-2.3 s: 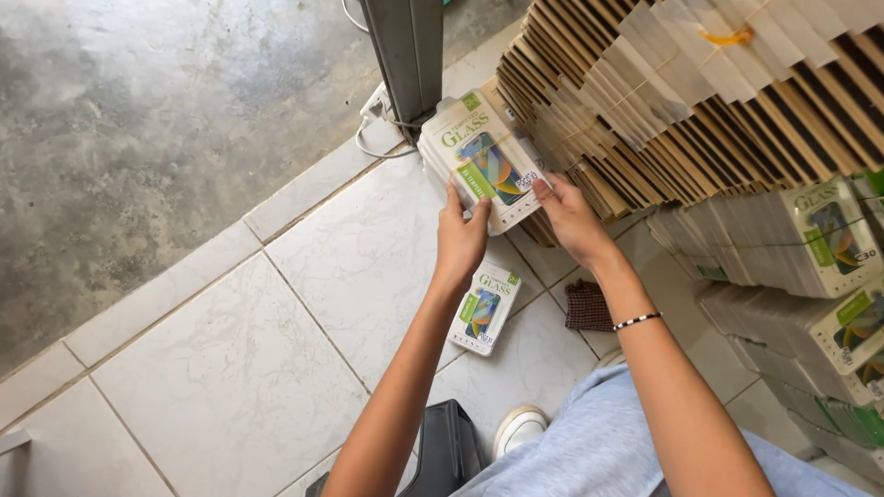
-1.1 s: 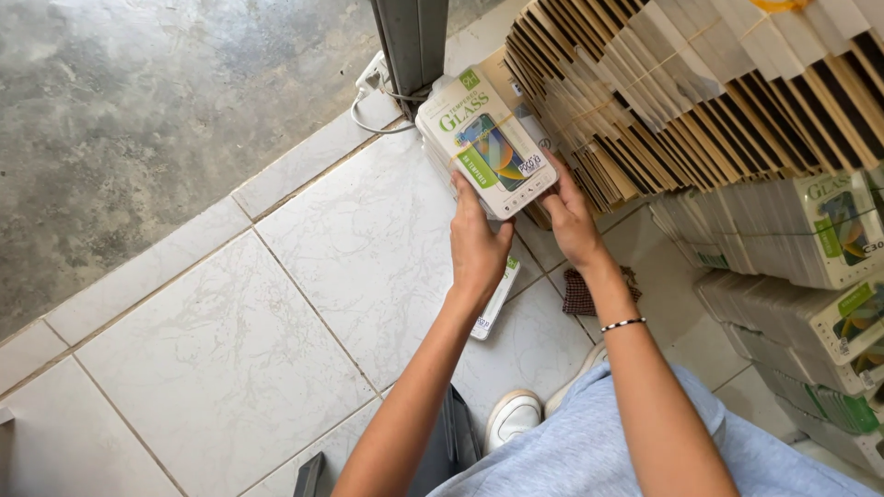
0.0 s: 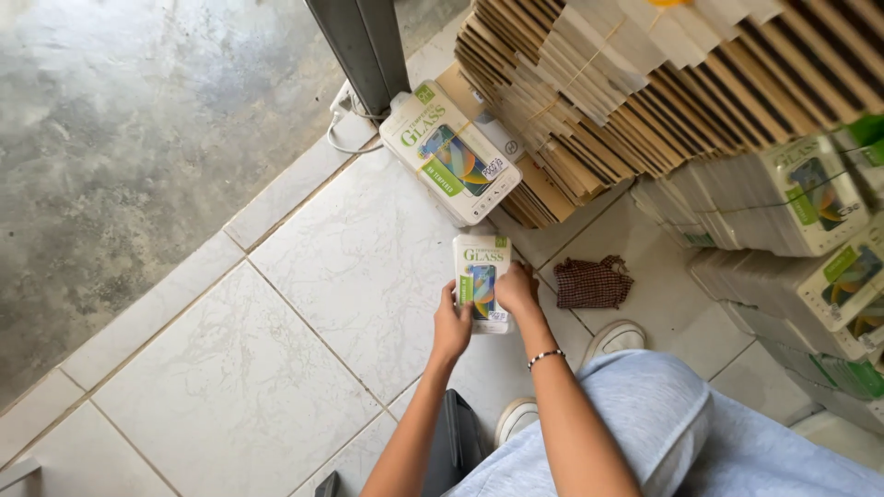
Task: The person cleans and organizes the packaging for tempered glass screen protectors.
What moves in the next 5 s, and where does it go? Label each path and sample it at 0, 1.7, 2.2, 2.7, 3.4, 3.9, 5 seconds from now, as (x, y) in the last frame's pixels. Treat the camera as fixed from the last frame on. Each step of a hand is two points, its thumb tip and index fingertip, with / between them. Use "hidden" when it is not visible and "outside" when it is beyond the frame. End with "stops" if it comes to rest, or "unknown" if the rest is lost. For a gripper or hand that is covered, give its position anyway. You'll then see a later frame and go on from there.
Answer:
bundle of white Glass screen protector packs: (482, 283) hidden hidden (856, 413) outside outside outside
right hand: (504, 278)/(504, 274) outside outside outside outside outside outside

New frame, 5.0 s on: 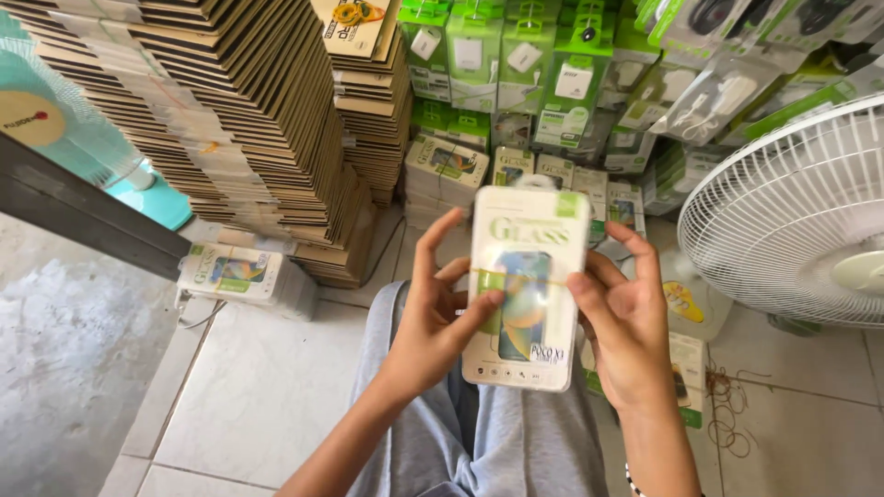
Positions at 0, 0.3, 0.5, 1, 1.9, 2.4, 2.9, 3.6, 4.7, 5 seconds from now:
bundle of white Glass screen protector packs: (524, 290) (468, 296) (460, 306) (455, 320) (463, 321) (465, 322) (468, 296) (618, 308) (322, 229) (205, 251)
yellow rubber band: (522, 276) (466, 285) (457, 299) (452, 311) (461, 311) (460, 309) (463, 299) (570, 327) (252, 264) (194, 253)
left hand: (501, 302)/(462, 222) (456, 304)/(413, 249) (485, 346)/(415, 267) (474, 356)/(419, 278) (477, 361)/(417, 278) (458, 356)/(411, 273) (506, 355)/(403, 259) (536, 335)/(517, 276) (290, 291)/(245, 262) (206, 289)/(166, 281)
right hand: (577, 280)/(603, 231) (524, 340)/(518, 307) (500, 360)/(503, 315) (488, 373)/(496, 319) (490, 382)/(507, 321) (503, 379)/(517, 318) (501, 387)/(527, 309) (614, 340)/(622, 305) (357, 264)/(345, 223) (256, 248)/(248, 231)

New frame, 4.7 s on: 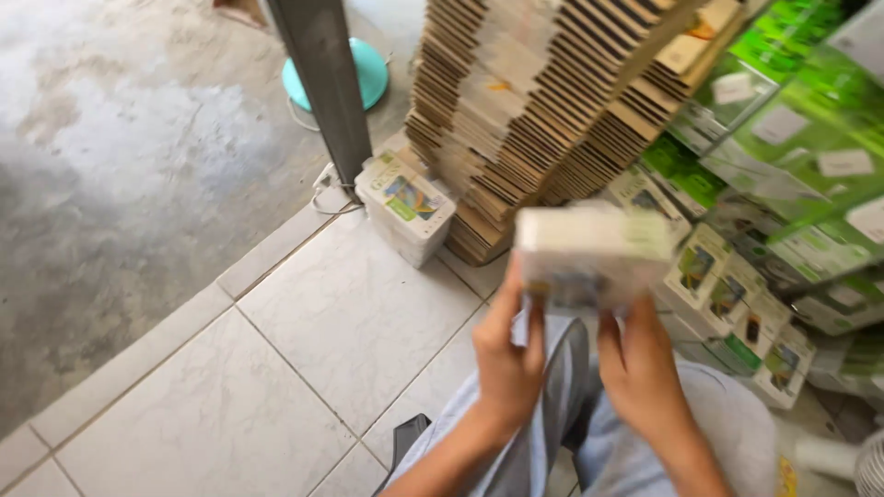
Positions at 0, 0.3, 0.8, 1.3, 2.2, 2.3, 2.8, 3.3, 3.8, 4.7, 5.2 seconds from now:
bundle of white Glass screen protector packs: (590, 258) (424, 190) (400, 190) stops
red and white checkered cloth: (534, 311) (534, 311) (534, 311) (534, 311) (541, 348) (540, 331) outside outside outside outside outside
green and white Tempered Glass pack: outside outside outside outside outside outside outside outside (716, 490) outside outside
bundle of green and white Tempered Glass packs: hidden hidden hidden hidden hidden hidden hidden outside (715, 493) outside outside
yellow rubber band: (477, 237) (422, 190) (398, 188) (396, 191) hidden hidden hidden hidden hidden hidden hidden
thin dark rubber band: hidden hidden hidden hidden hidden hidden hidden hidden (720, 489) outside outside
left hand: (537, 303)/(520, 254) (420, 232)/(390, 202) (402, 217)/(380, 203) (400, 216)/(382, 207) (353, 359)/(349, 343) (400, 320)/(399, 304) outside outside (704, 492)/(685, 466) outside outside
right hand: (606, 314)/(619, 268) (473, 216)/(470, 194) (442, 192)/(436, 181) (437, 192)/(432, 181) (520, 306)/(536, 289) (550, 301)/(561, 295) outside outside outside outside outside

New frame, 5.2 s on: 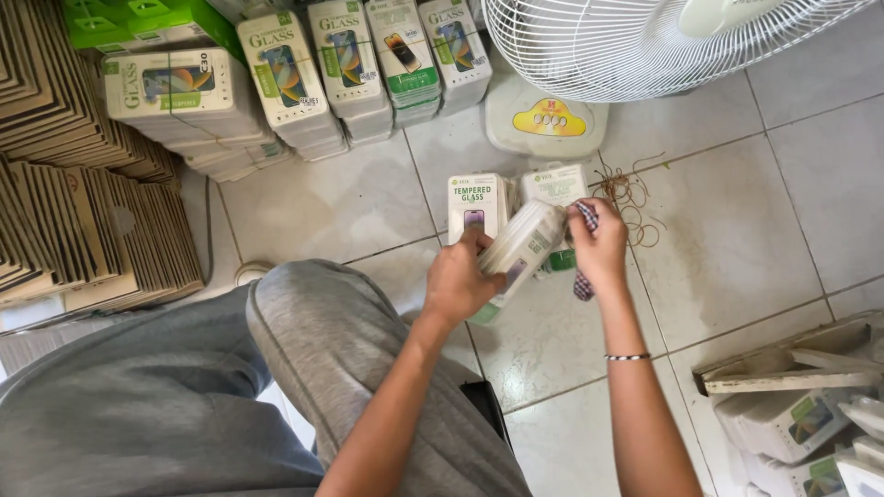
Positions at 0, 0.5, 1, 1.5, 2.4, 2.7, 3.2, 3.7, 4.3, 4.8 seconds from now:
red and white checkered cloth: (586, 251) (668, 259) (642, 259) (526, 314) (517, 332) (518, 320) (551, 279) (317, 353) (410, 343) (377, 400)
green and white Tempered Glass pack: (519, 258) (460, 207) (416, 200) (444, 234) (483, 239) (478, 235) (485, 237) (375, 389) (279, 440) (302, 453)
bundle of green and white Tempered Glass packs: (510, 251) (454, 211) (414, 197) (452, 232) (484, 241) (493, 250) stops
thin dark rubber band: (564, 211) (666, 218) hidden hidden hidden hidden hidden hidden hidden hidden
left hand: (503, 277)/(488, 244) (452, 224)/(429, 212) (403, 212)/(398, 208) (430, 235)/(435, 229) (479, 245)/(437, 216) (479, 240)/(447, 207) (487, 243)/(475, 195) (319, 357)/(414, 299) (137, 461)/(287, 328) (164, 448)/(307, 349)
right hand: (575, 206)/(580, 202) (659, 213)/(658, 217) (663, 220)/(662, 215) (505, 261)/(509, 246) (492, 278)/(513, 258) (528, 283)/(542, 276) (577, 250)/(579, 237) (342, 362)/(321, 321) (373, 308)/(369, 247) (354, 343)/(335, 295)

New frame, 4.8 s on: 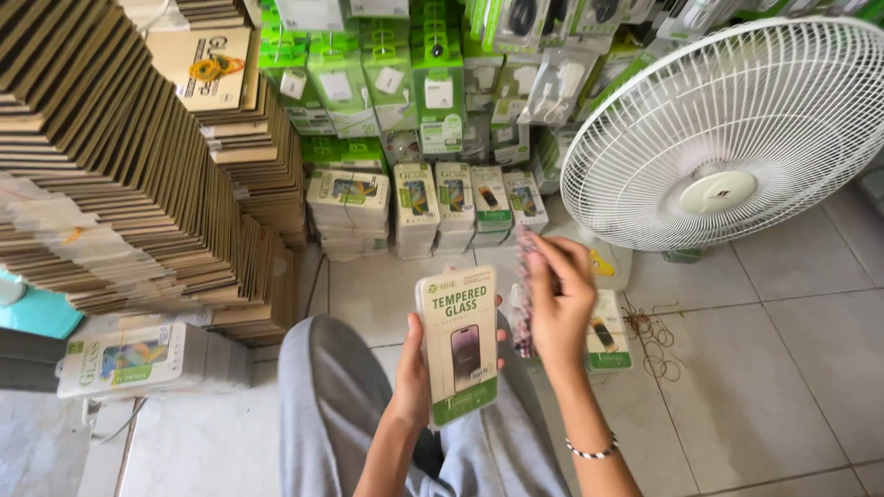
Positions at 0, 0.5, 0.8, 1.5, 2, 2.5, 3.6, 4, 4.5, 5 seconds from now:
red and white checkered cloth: (526, 293) (465, 303) (486, 306) (493, 318) (461, 325) (458, 304) (478, 327) (474, 324) (493, 282) (416, 236)
green and white Tempered Glass pack: (460, 345) (458, 342) (462, 333) (460, 332) (434, 330) (425, 329) (409, 339) (410, 354) (410, 334) (421, 313)
left hand: (410, 310)/(473, 290) (426, 321)/(475, 309) (440, 371)/(475, 305) (443, 375)/(472, 312) (425, 371)/(446, 306) (419, 376)/(436, 309) (428, 390)/(425, 314) (441, 406)/(438, 328) (371, 337)/(420, 291) (376, 290)/(430, 267)
right hand: (524, 261)/(523, 239) (469, 326)/(471, 288) (509, 316)/(493, 280) (517, 320)/(488, 281) (476, 320)/(452, 287) (473, 316)/(450, 296) (496, 342)/(464, 338) (476, 333)/(460, 336) (496, 257)/(475, 230) (413, 269)/(394, 220)

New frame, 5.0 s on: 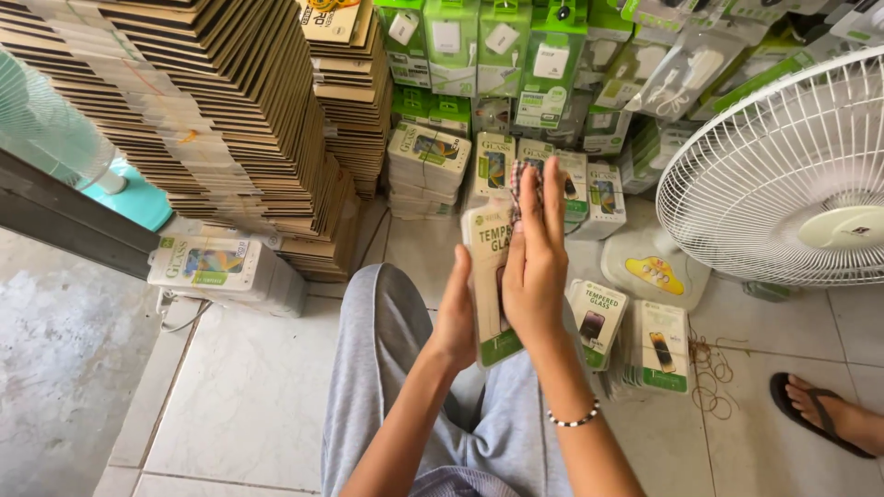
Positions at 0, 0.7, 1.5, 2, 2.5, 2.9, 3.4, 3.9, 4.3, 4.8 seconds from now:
red and white checkered cloth: (521, 200) (514, 254) (509, 320) (509, 342) (470, 296) (474, 267) (462, 270) (434, 274) (413, 276) (426, 251)
green and white Tempered Glass pack: (495, 282) (480, 275) (468, 273) (468, 283) (488, 326) (460, 324) (439, 306) (411, 246) (394, 248) (378, 231)
left hand: (456, 249)/(512, 237) (449, 253)/(504, 242) (419, 248)/(474, 217) (466, 262)/(419, 233) (452, 284)/(499, 262) (445, 290)/(488, 269) (427, 294)/(450, 242) (394, 243)/(393, 231) (383, 245)/(379, 233) (395, 222)/(378, 202)
right hand: (508, 234)/(504, 180) (503, 290)/(507, 240) (503, 327)/(515, 285) (511, 312)/(514, 288) (463, 322)/(446, 285) (477, 279)/(500, 234) (458, 283)/(479, 246) (429, 247)/(434, 237) (411, 252)/(413, 243) (433, 228)/(441, 206)

